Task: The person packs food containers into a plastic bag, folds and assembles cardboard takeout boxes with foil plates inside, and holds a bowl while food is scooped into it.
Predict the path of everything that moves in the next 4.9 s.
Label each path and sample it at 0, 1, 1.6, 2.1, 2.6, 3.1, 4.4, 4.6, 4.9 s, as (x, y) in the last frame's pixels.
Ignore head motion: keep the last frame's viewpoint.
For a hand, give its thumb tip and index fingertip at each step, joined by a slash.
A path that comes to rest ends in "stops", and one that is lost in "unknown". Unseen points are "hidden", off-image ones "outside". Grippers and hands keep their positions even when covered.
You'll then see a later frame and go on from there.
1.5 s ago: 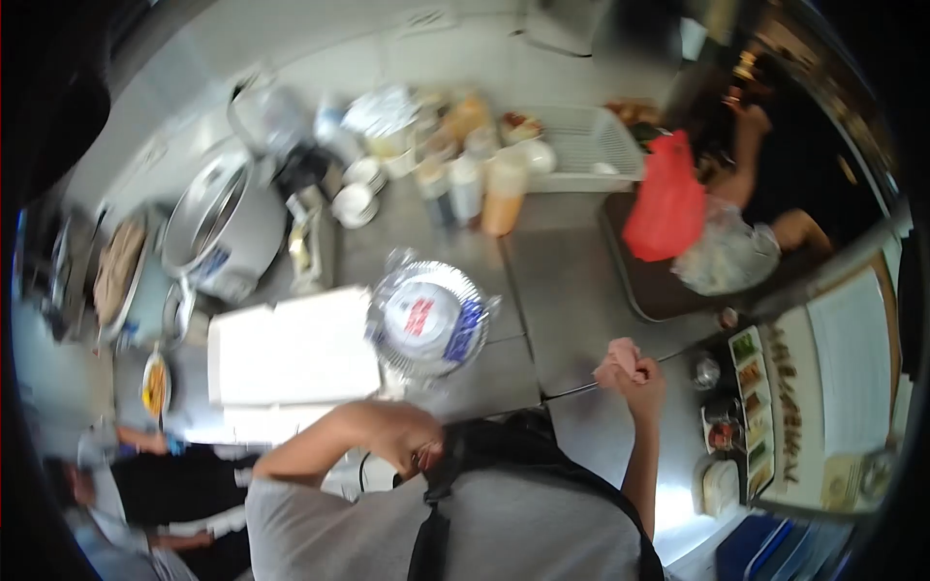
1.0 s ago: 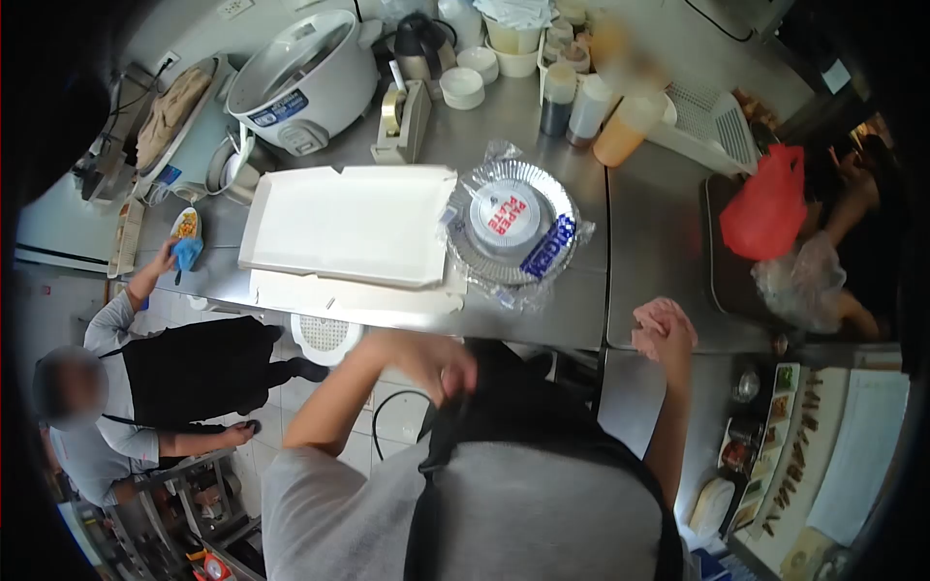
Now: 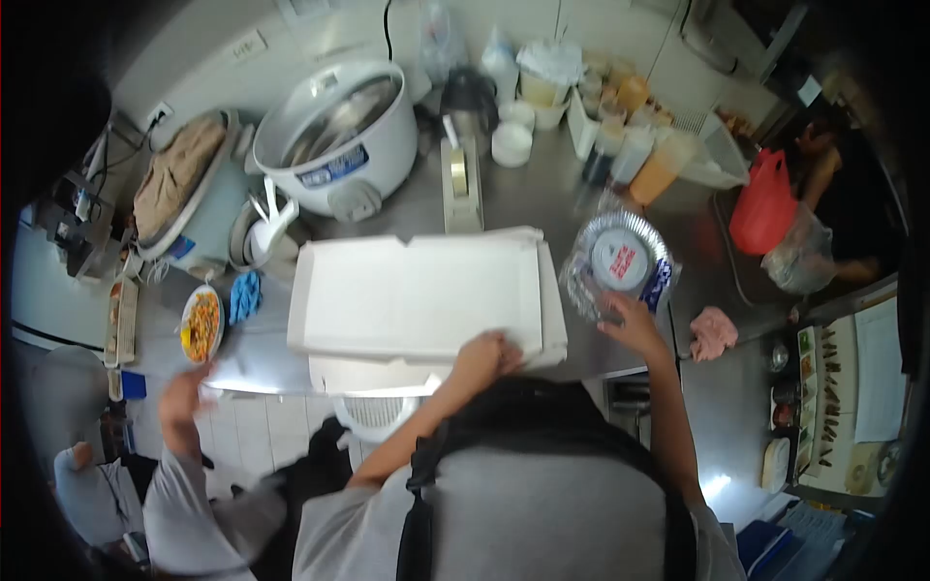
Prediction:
stack of foil plates: (620, 264) (618, 266) (616, 262) (606, 308) (600, 315) (606, 309) (597, 303) (596, 303) (602, 296)
clear printed plastic wrapper: (620, 264) (617, 269) (616, 249) (608, 299) (600, 305) (605, 300) (596, 296) (595, 296) (603, 292)
brown and white takeout box: (417, 298) (452, 284) stops
stack of flat white box blanks: (424, 311) (461, 295) stops
left hand: (513, 364)/(513, 356) (546, 317)/(553, 306) (613, 229)/(611, 232) (615, 290)/(613, 280) (626, 296)/(627, 264) (632, 296)/(625, 270) (602, 302)/(596, 273) (608, 307)/(603, 273) (611, 298)/(608, 257)
right hand: (602, 328)/(605, 295) (662, 304)/(665, 306) (686, 265)/(696, 247) (649, 264)/(655, 255) (638, 278)/(638, 273) (649, 283)/(656, 276) (632, 297)/(641, 282) (625, 288)/(634, 274) (631, 287)/(624, 282)

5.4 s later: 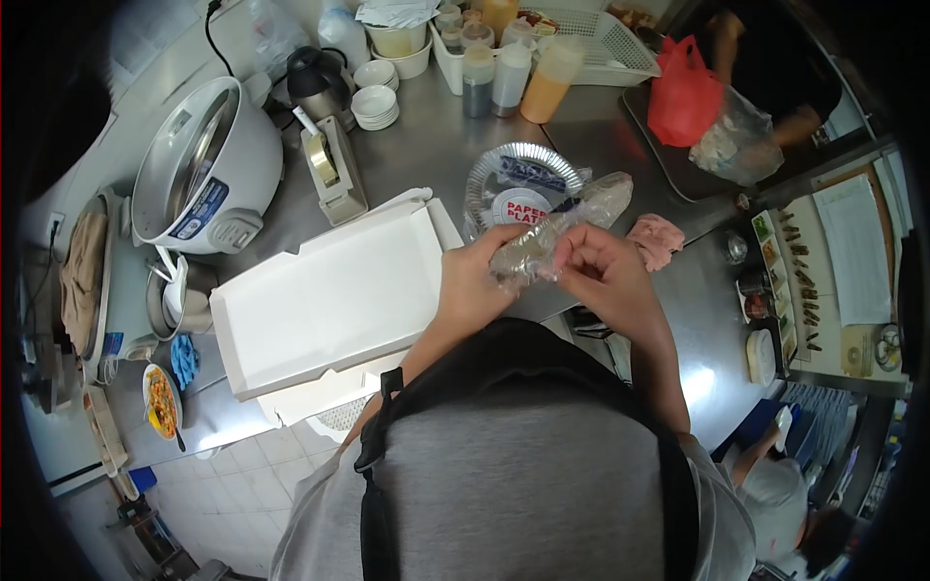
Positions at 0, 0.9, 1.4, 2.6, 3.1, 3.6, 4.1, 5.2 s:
stack of foil plates: (559, 232) (494, 256) (522, 259) (548, 252) (537, 234) (693, 237) (520, 208) (514, 213)
clear printed plastic wrapper: (557, 235) (492, 255) (529, 257) (553, 251) (538, 230) (523, 216) (529, 222) (529, 222)
brown and white takeout box: (331, 298) (331, 298) (331, 298) (331, 298) (331, 298) (331, 298) (331, 298) (314, 306)
left hand: (529, 269)/(521, 228) (490, 286)/(487, 228) (495, 307)/(505, 268) (538, 250)/(532, 229) (489, 209)/(474, 191) (459, 192)/(451, 192) (434, 292)/(428, 266) (383, 342)/(377, 339)
right hand: (556, 272)/(557, 261) (507, 272)/(518, 261) (633, 324)/(672, 327) (576, 257)/(592, 236) (596, 254)/(602, 245) (742, 247)/(740, 242) (575, 224)/(590, 198) (451, 249)/(443, 230)

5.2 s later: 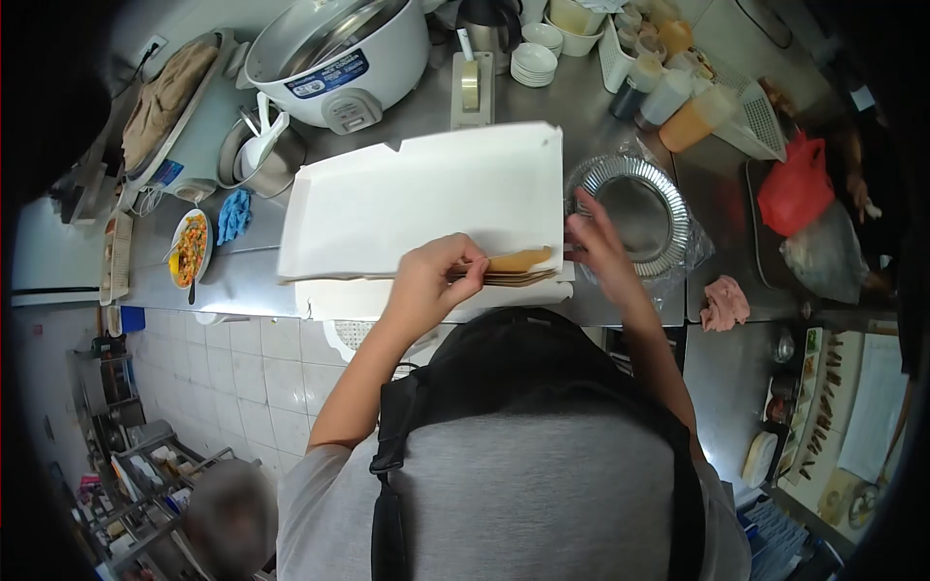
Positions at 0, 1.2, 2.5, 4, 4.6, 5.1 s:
brown and white takeout box: (424, 206) (390, 227) (427, 262) (421, 257) stops
stack of flat white box blanks: (429, 232) (436, 256) stops
left hand: (483, 271)/(477, 265) (499, 223)/(478, 194) (533, 315)/(525, 311) (486, 369)/(477, 365) (475, 367)/(468, 367) (482, 362)/(475, 366)
right hand: (580, 217)/(572, 198) (506, 227)/(503, 181) (550, 286)/(555, 279) (502, 347)/(502, 338) (498, 338)/(499, 332) (495, 333)/(494, 328)

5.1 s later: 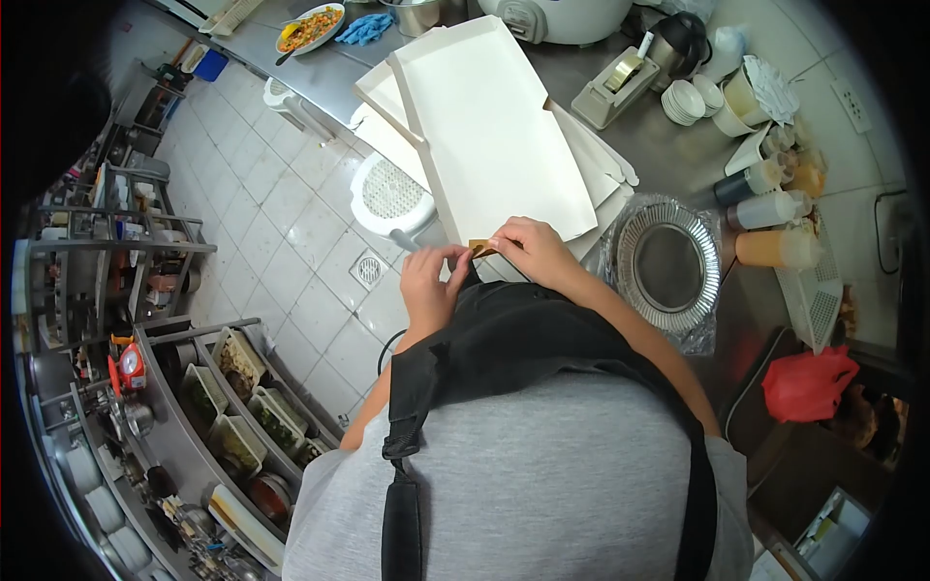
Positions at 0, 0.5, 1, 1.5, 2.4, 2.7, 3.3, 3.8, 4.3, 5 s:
brown and white takeout box: (490, 137) (493, 132) (460, 123) (467, 138) (488, 147) (491, 148) (473, 157) (471, 157) (474, 161) (506, 156)
left hand: (464, 256)/(456, 254) (489, 250)/(479, 245) (399, 214)/(395, 183) (374, 80)/(378, 57) (559, 229)/(552, 224) (566, 238)/(557, 236) (548, 166)/(560, 154) (590, 150)/(595, 140) (568, 149)/(568, 145) (548, 82)/(547, 76)
right hand: (494, 242)/(496, 241) (503, 241)/(502, 236) (514, 251)/(513, 241) (588, 246)/(587, 221) (586, 242)/(592, 242) (583, 248)/(590, 252) (576, 253)/(588, 248) (600, 163)/(610, 155) (614, 175)/(605, 165) (649, 190)/(661, 182)

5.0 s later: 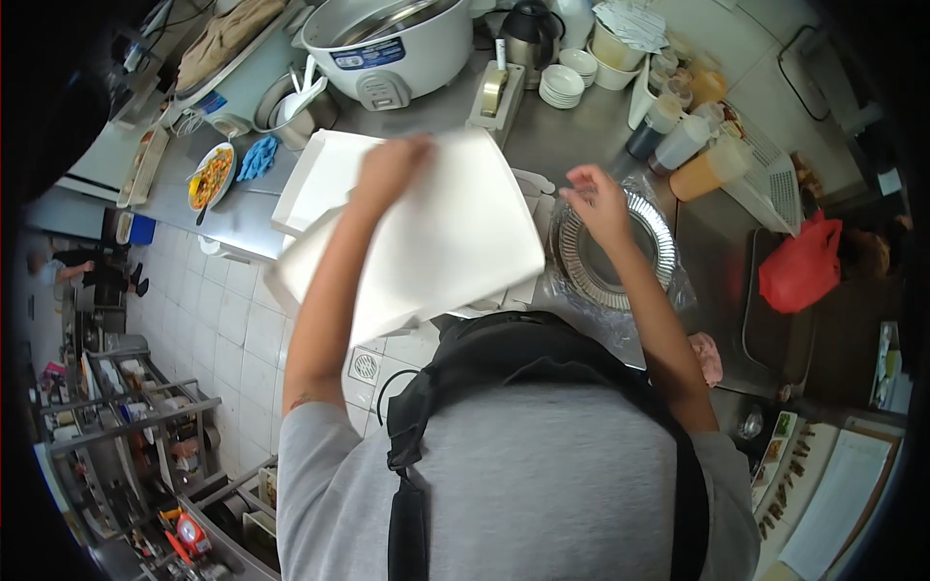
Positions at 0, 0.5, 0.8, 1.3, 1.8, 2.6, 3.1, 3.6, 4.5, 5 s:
single foil plate: hidden (616, 246) (617, 248) (471, 235) (471, 253) (469, 258) (472, 251) (480, 249) (486, 265) hidden
brown and white takeout box: (421, 235) (393, 183) (436, 185) (430, 192) (434, 203) (453, 224) (453, 211) (476, 227) (478, 245) (486, 250)
left hand: (424, 149)/(422, 142) (291, 106)/(288, 106) (329, 126)/(327, 127) (366, 182)/(365, 176) (373, 205)/(368, 203) (384, 235)/(382, 233) (378, 211)/(390, 209) (378, 197)/(399, 203) (403, 203)/(416, 209) (431, 270)/(414, 253)
right hand: (560, 197)/(568, 183) (571, 283)/(581, 250) (589, 269)/(588, 256) (465, 301)/(469, 294) (474, 155)/(486, 141) (508, 182)/(506, 173) (499, 172)/(508, 179) (510, 173)/(512, 166) (528, 196)/(512, 176) (549, 266)/(543, 246)

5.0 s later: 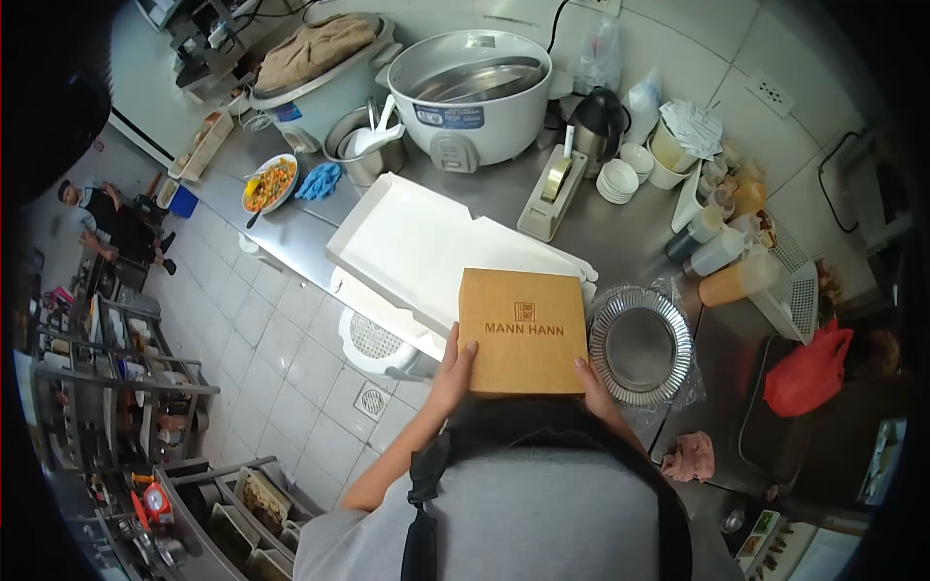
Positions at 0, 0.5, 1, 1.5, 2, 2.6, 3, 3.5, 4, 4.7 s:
pink cloth: (689, 458) (689, 458) (689, 458) (689, 458) (689, 458) (689, 458) (706, 463) (683, 523) stops
stack of foil plates: (639, 347) (639, 347) (639, 347) (639, 347) (639, 347) (639, 347) (639, 347) (639, 347) (644, 338) (626, 323)
clear printed plastic wrapper: (647, 359) (647, 359) (647, 359) (647, 359) (647, 359) (647, 359) (647, 359) (647, 359) (636, 350) (631, 341)
brown and white takeout box: (523, 331) (491, 263) (495, 263) (494, 261) (489, 265) (502, 261) (656, 330) (717, 387) stops
left hand: (470, 340)/(456, 318) (472, 306)/(437, 286) (483, 309)/(441, 281) (475, 297)/(452, 285) (465, 297)/(464, 296) (464, 295)/(470, 289) (631, 344)/(630, 342) (654, 416)/(678, 367) (596, 381)/(619, 364) (513, 383)/(529, 356)
right hand: (577, 356)/(574, 335) (542, 298)/(559, 291) (554, 308)/(553, 299) (555, 307)/(550, 297) (557, 319)/(553, 302) (571, 351)/(570, 325) (704, 430)/(717, 427) (718, 517)/(734, 529) (743, 485)/(759, 511) (698, 427)/(710, 419)

